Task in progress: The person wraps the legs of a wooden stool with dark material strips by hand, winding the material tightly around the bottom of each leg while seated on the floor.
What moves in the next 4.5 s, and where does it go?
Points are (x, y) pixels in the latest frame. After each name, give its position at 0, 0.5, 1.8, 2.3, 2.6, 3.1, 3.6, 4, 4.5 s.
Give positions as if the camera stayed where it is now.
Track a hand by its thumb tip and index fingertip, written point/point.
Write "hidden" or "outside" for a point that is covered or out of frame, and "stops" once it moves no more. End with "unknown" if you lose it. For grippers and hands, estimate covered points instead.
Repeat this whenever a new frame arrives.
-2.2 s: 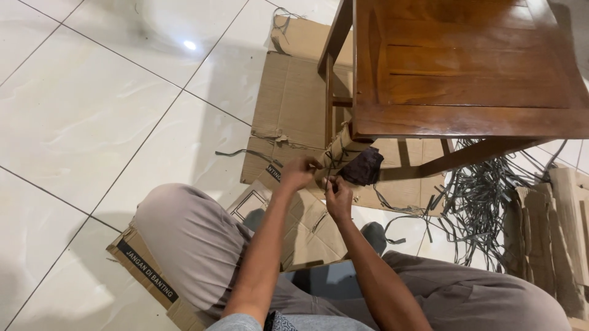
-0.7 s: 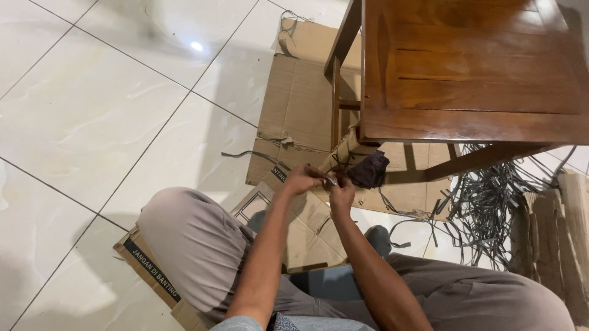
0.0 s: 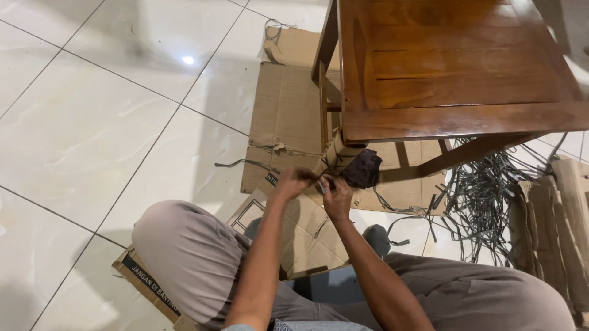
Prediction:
left hand: (311, 180)/(314, 180) (312, 188)/(312, 183) (324, 172)/(320, 173) (323, 171)/(321, 174) (321, 171)/(321, 177) (319, 172)/(321, 179) (319, 172)/(319, 177) (317, 177)/(319, 173) (318, 179)/(319, 175)

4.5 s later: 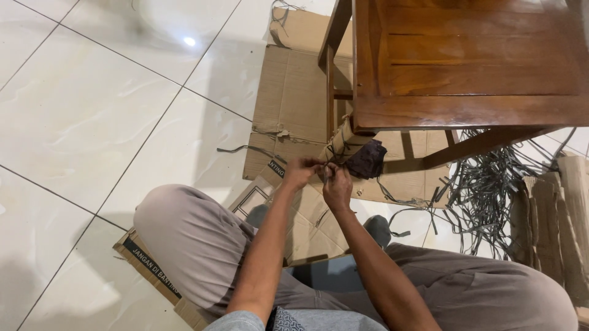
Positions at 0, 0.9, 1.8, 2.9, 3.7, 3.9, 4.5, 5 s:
dark tying strip: (325, 169) (328, 166) (328, 168) (328, 148) stops
dark tying strip: (395, 200) (395, 200) (395, 200) (406, 187) (355, 190) (342, 189) (351, 201) (321, 173)
left hand: (322, 169)/(323, 165) (322, 162)/(323, 159) (329, 165)/(325, 162) (342, 201)/(337, 202) (341, 184)/(338, 188) (336, 185)/(331, 185) (311, 162)/(311, 158) (320, 140)/(320, 140)
right hand: (327, 169)/(328, 167) (328, 173)/(331, 173) (329, 180)/(331, 178) (385, 199)/(391, 194) (348, 192)/(348, 186) (340, 196)/(340, 188) (367, 170)/(366, 178) (341, 146)/(344, 150)

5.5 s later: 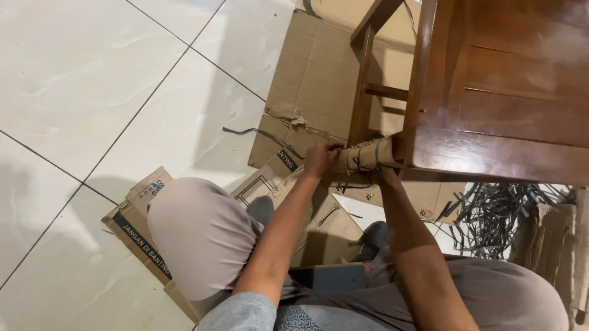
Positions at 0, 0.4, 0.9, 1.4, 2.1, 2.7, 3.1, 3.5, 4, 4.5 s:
dark tying strip: (345, 182) (350, 173) (348, 186) (346, 177) (347, 178) (347, 176) (348, 174) (348, 172) (345, 169) (348, 165)
left hand: (341, 149)/(337, 147) (339, 158)/(337, 158) (340, 162)/(335, 162) (340, 169)/(337, 164) (345, 175)/(337, 174) (340, 163)/(335, 158) (337, 163)/(326, 163) (338, 159)/(334, 166) (336, 160)/(335, 162) (338, 160)/(336, 161)
right hand: (362, 154)/(362, 156) (366, 163)/(364, 163) (354, 168)/(353, 169) (350, 167)/(351, 163) (349, 167)/(352, 160) (347, 166)/(349, 162) (347, 169)/(348, 167) (341, 168)/(345, 168) (341, 167)/(343, 177) (345, 169)/(347, 174)

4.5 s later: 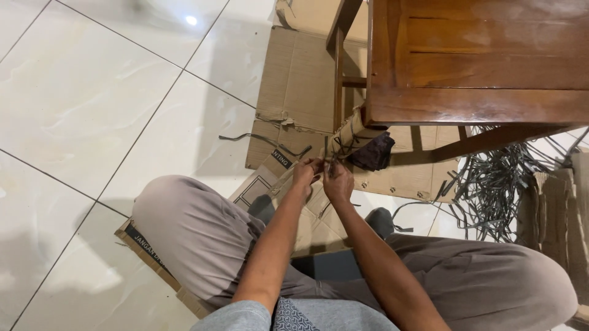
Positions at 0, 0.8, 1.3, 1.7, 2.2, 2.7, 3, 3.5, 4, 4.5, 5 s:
dark tying strip: (326, 158) (326, 163) (327, 165) (326, 165) (323, 170) (327, 169) (328, 167) (326, 165) (324, 164) (326, 165) (328, 161)
left hand: (322, 158)/(321, 160) (319, 161)/(316, 160) (317, 155)/(315, 155) (316, 155)/(314, 155) (327, 169)/(322, 165) (325, 172)/(322, 170) (325, 171)/(321, 170) (319, 171)/(321, 167) (318, 152)/(320, 157) (324, 159)/(320, 161) (322, 158)/(321, 162)
right hand: (325, 163)/(329, 169) (325, 166)/(329, 168) (333, 167)/(336, 166) (330, 171)/(333, 172) (323, 175)/(324, 177) (331, 167)/(332, 165) (329, 162)/(331, 161) (326, 165)/(328, 161) (325, 165)/(328, 163) (326, 167)/(327, 164) (332, 166)/(336, 162)

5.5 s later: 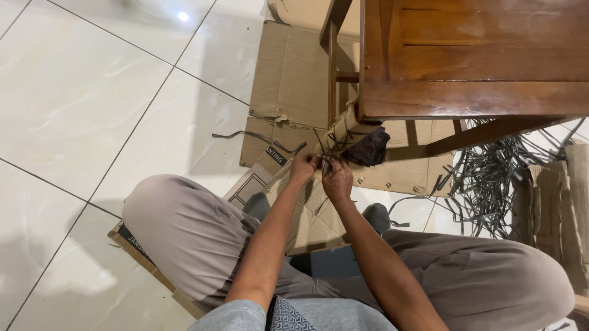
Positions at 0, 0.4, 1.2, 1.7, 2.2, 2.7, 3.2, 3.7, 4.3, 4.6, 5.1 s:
dark tying strip: (391, 206) (391, 206) (391, 206) (391, 206) (391, 206) (391, 206) (391, 206) (391, 206) (396, 179) (385, 173) (335, 186)
left hand: (319, 156)/(319, 161) (317, 156)/(318, 160) (318, 162)/(318, 158) (312, 156)/(313, 155) (313, 154)/(313, 154) (316, 167)/(312, 160) (330, 181)/(329, 185) (361, 202)/(359, 202) (359, 199)/(357, 199) (357, 194)/(355, 194) (347, 182)/(343, 183)
right hand: (325, 162)/(328, 158) (325, 165)/(325, 160) (327, 165)/(327, 165) (327, 167)/(328, 166) (329, 168)/(327, 168) (332, 156)/(332, 154) (371, 154)/(365, 157) (403, 192)/(407, 191) (394, 198)/(396, 192) (392, 196)/(394, 190) (352, 192)/(352, 189)

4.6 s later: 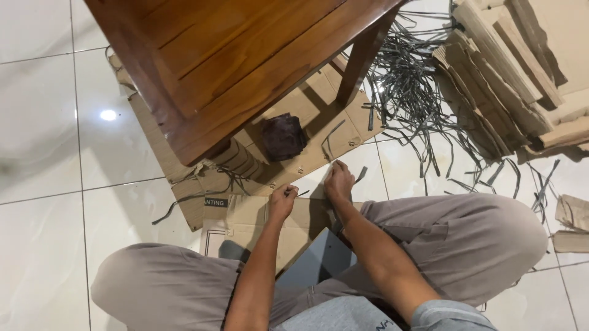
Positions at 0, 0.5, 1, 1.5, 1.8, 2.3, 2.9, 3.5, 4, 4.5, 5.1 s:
dark tying strip: (327, 147) (288, 187) (279, 184) (293, 173) (284, 174) (278, 183) (262, 173) (272, 185) (274, 188) (279, 184) (272, 182)
left hand: (297, 189)/(297, 190) (283, 184)/(282, 187) (254, 191)/(256, 192) (227, 180)/(227, 176) (236, 179)/(234, 161) (242, 187)/(228, 159) (227, 181)/(229, 179) (235, 191)/(237, 197) (247, 192)/(249, 193) (257, 190)/(256, 189) (254, 196)/(253, 195)
right hand: (331, 170)/(331, 163) (289, 192)/(288, 188) (284, 190)/(287, 188) (276, 155)/(277, 158) (263, 156)/(265, 157) (244, 158)/(248, 155) (263, 160)/(262, 156) (265, 181)/(269, 175) (262, 189)/(269, 187) (264, 182)/(268, 184) (245, 192)/(260, 189)

